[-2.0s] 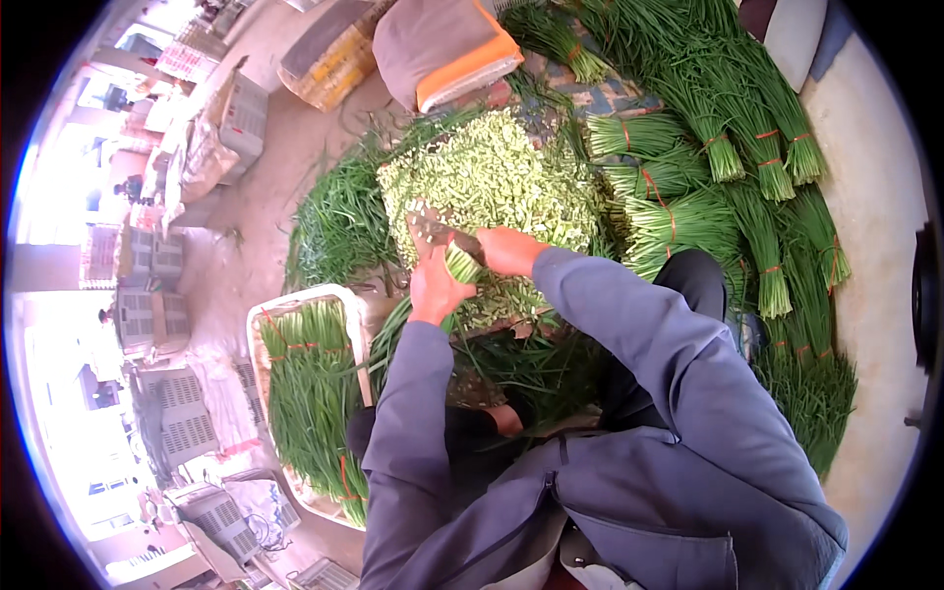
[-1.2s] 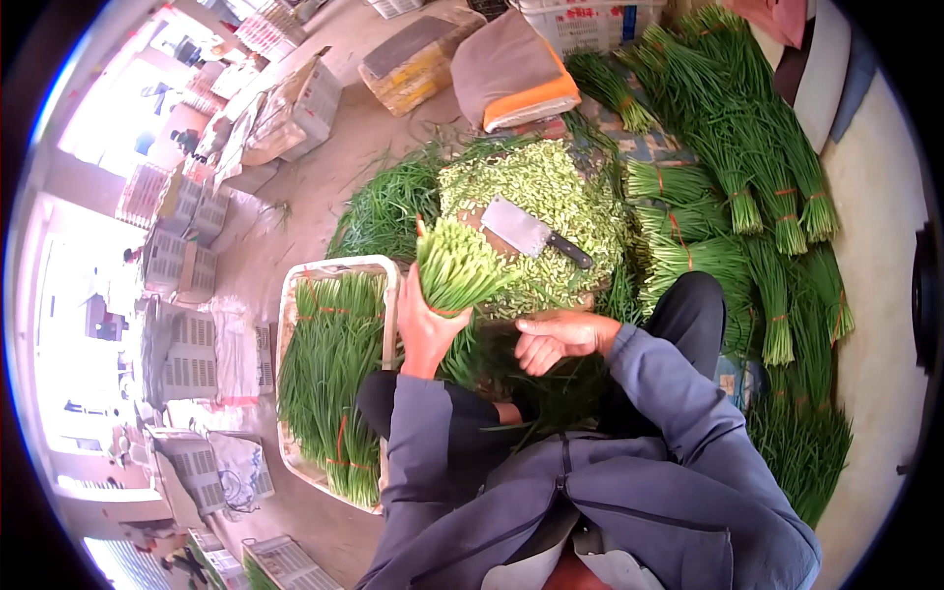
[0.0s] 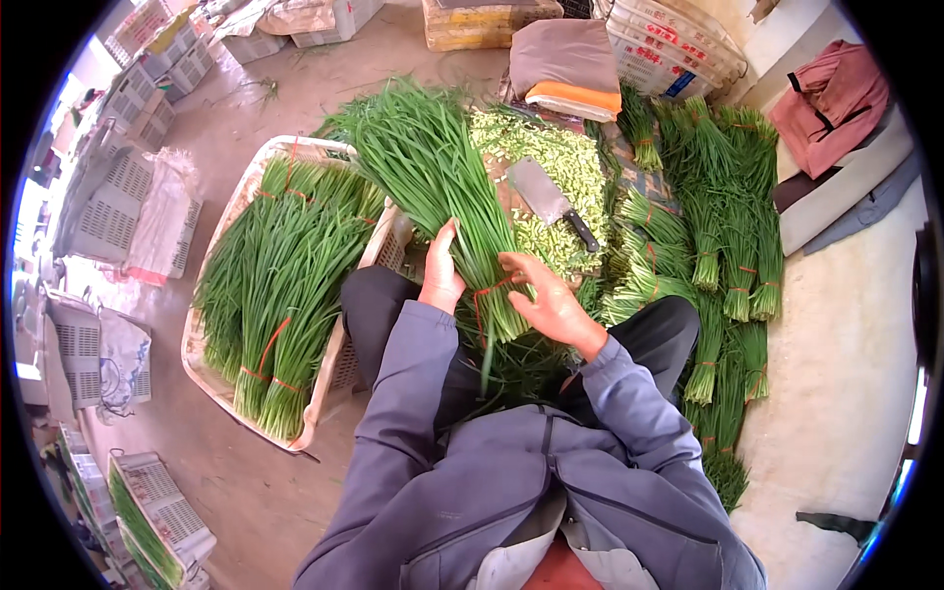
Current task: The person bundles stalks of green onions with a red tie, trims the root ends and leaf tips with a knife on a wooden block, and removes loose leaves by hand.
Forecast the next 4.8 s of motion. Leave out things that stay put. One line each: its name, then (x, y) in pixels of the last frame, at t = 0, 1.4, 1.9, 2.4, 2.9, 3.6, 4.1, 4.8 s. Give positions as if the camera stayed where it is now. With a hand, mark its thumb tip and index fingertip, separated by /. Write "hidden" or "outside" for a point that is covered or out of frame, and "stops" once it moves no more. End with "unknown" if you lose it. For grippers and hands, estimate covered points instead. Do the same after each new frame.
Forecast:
bundle of green onions with red tie: (440, 189) (427, 192) (421, 193) (425, 200) (430, 195) (393, 191) (406, 192) (413, 188)
left hand: (454, 220)/(475, 212) (439, 218)/(451, 204) (431, 222)/(444, 206) (428, 219)/(442, 205) (433, 219)/(448, 206) (393, 212)/(406, 196) (406, 215)/(420, 199) (422, 217)/(431, 201)
right hand: (512, 290)/(499, 270) (510, 296)/(517, 289) (504, 307)/(507, 304) (509, 282)/(517, 277) (523, 316)/(526, 309) (521, 286)/(524, 280) (516, 292)/(519, 283) (503, 280)/(512, 278)

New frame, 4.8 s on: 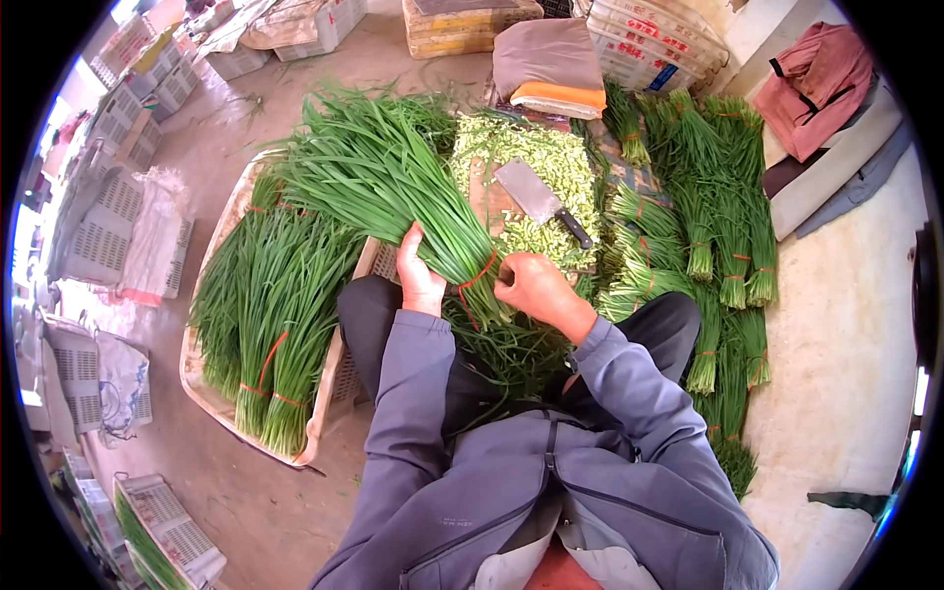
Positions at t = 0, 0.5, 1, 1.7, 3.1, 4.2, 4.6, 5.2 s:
bundle of green onions with red tie: (406, 195) (402, 193) (389, 201) (374, 200) (410, 210) (448, 210) (437, 214) (441, 212)
left hand: (416, 223)/(424, 207) (413, 224)/(420, 208) (387, 220)/(402, 203) (384, 224)/(379, 203) (385, 225)/(409, 204) (424, 231)/(450, 220) stops
right hand: (500, 282)/(509, 280) (502, 288)/(506, 281) (533, 348)/(532, 342) (503, 352)/(515, 292) (515, 239)/(508, 266) (483, 237)/(490, 226) (587, 225)/(585, 229) (502, 253)/(505, 252)

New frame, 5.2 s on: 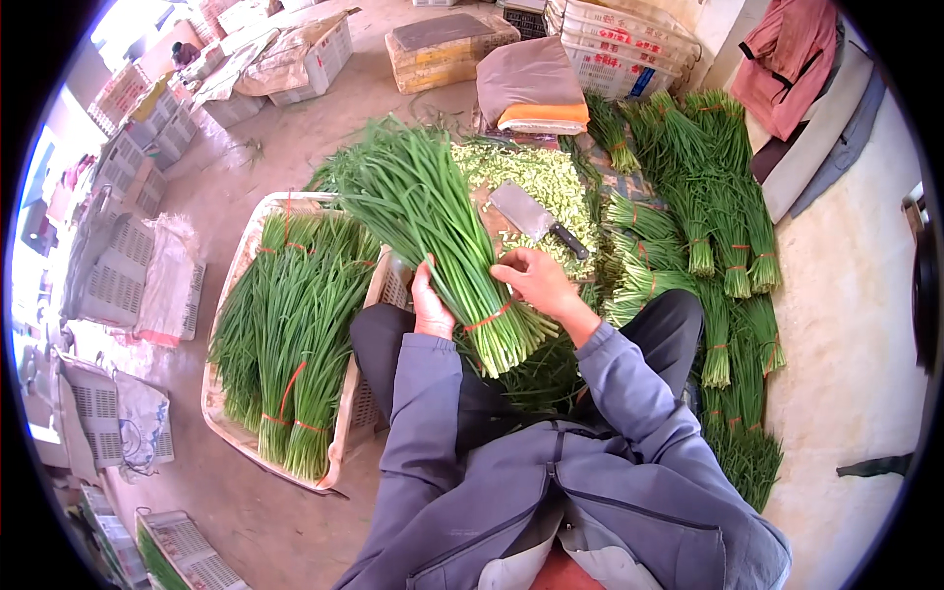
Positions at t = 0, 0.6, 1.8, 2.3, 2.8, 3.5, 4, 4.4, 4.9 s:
bundle of green onions with red tie: (440, 239) (430, 243) (479, 230) (459, 247) (446, 246) (457, 244) (447, 232) (452, 243) (442, 243)
left hand: (423, 255)/(444, 243) (426, 253)/(443, 244) (438, 252)/(462, 242) (447, 252)/(470, 242) (434, 247)/(461, 236) (454, 252)/(462, 241) (442, 249)/(473, 237) (444, 254)/(464, 241) (431, 253)/(451, 240)
right hand: (499, 271)/(502, 270) (522, 300)/(525, 295) (508, 284)/(500, 258) (494, 269)/(502, 253) (532, 292)/(534, 290) (478, 272)/(487, 260) (484, 367)/(474, 359) (499, 271)/(507, 265) (554, 250)/(554, 249)

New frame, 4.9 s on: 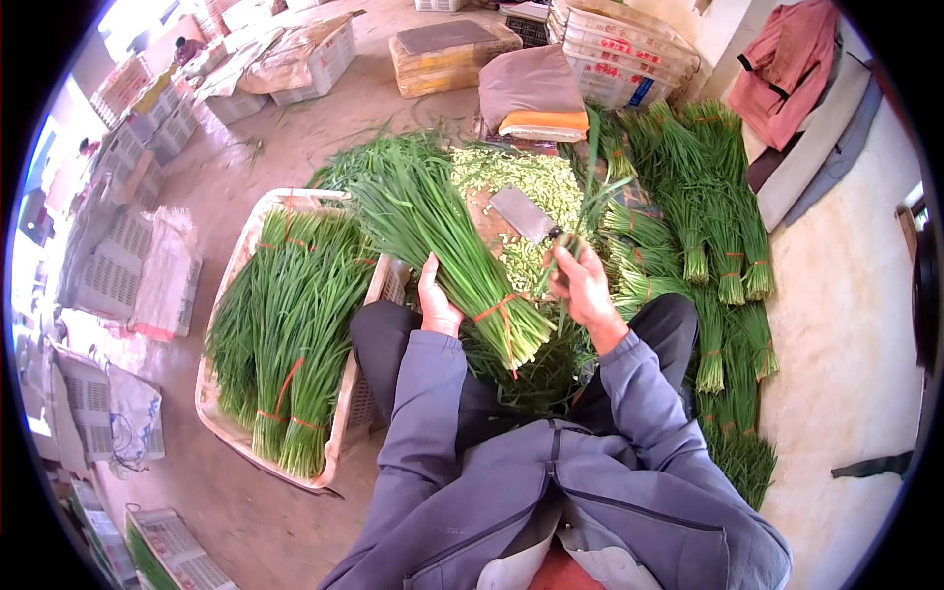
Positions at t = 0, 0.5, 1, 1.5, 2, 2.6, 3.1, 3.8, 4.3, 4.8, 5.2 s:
bundle of green onions with red tie: (443, 243) (452, 241) (432, 244) (439, 245) (438, 244) (448, 240) (451, 247) (443, 245) (439, 242) (434, 244) (419, 243)
left hand: (432, 253)/(452, 241) (439, 256)/(459, 245) (419, 252)/(439, 239) (426, 256)/(447, 244) (419, 258)/(441, 244) (441, 250)/(463, 242) (448, 255)/(464, 247) (433, 253)/(451, 244) (427, 253)/(442, 241) (423, 252)/(439, 239) (399, 250)/(418, 233)
right hand: (554, 251)/(553, 250) (497, 249)/(495, 240) (571, 234)/(568, 244) (518, 254)/(514, 241) (494, 257)/(500, 266) (502, 303)/(518, 261) (520, 290)/(519, 290) (516, 296)/(518, 294) (513, 326)/(518, 316) (533, 334)/(533, 336) (573, 379)/(569, 374)

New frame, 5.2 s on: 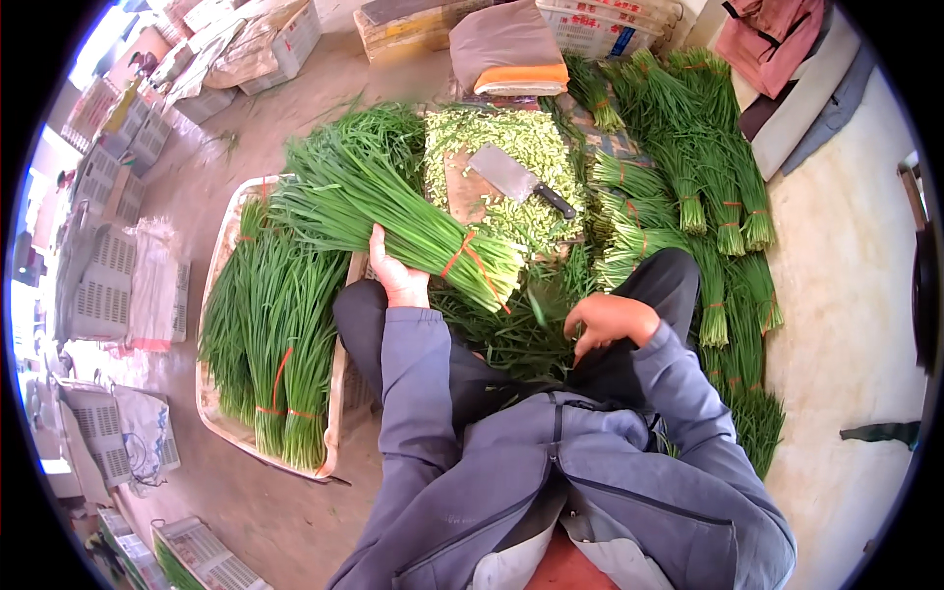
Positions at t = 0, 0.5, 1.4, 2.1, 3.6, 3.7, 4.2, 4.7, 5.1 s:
bundle of green onions with red tie: (395, 214) (399, 215) (398, 216) (400, 212) (397, 212) (395, 213) (392, 215) (397, 220) (417, 222)
left hand: (375, 223)/(394, 203) (382, 226)/(397, 208) (382, 224)/(402, 205) (388, 224)/(407, 206) (404, 219)/(411, 208) (402, 220)/(409, 208) (397, 221)/(405, 209) (396, 221)/(403, 209) (412, 226)/(432, 213)
right hand: (569, 345)/(565, 339) (531, 295)/(535, 301) (526, 322)/(524, 317) (539, 284)/(537, 287) (489, 285)/(482, 271) (491, 288)/(484, 275) (485, 284)/(473, 265) (520, 357)/(517, 348) (477, 305)/(511, 227)

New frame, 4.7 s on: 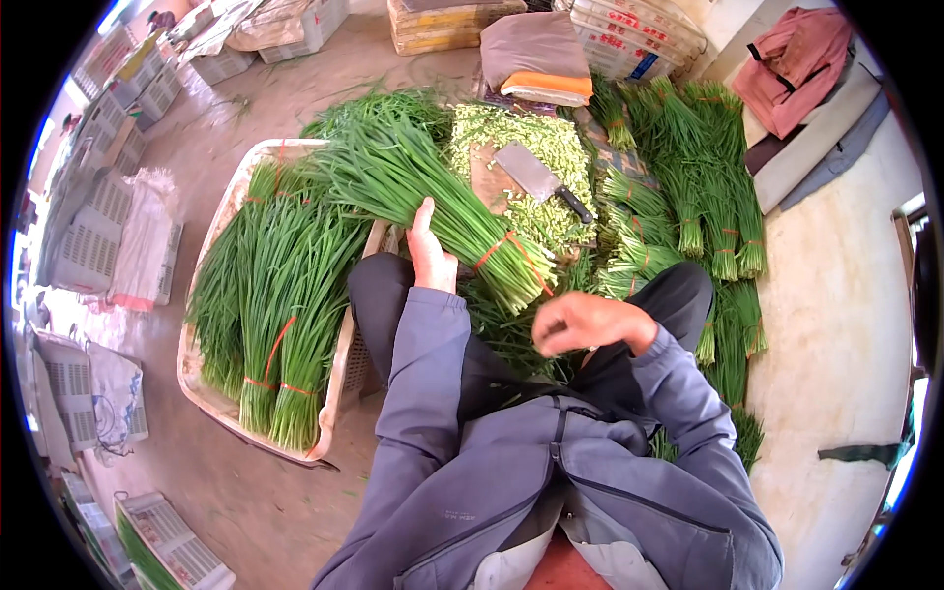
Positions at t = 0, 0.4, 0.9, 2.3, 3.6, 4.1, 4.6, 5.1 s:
bundle of green onions with red tie: (425, 199) (449, 202) (491, 210) (498, 220) (536, 228) (511, 210) (508, 202) (495, 216)
left hand: (425, 199)/(431, 189) (441, 205)/(460, 197) (482, 242)/(483, 220) (511, 270)/(495, 239) (538, 276)/(509, 241) (528, 260)/(503, 230) (496, 259)/(488, 239) (478, 255)/(489, 242)
right hand: (543, 344)/(538, 336) (502, 290)/(541, 220) (507, 268)/(521, 223) (546, 234)/(545, 232) (498, 183)/(499, 183) (557, 300)/(552, 246) (524, 246)/(526, 221) (533, 265)/(533, 237)

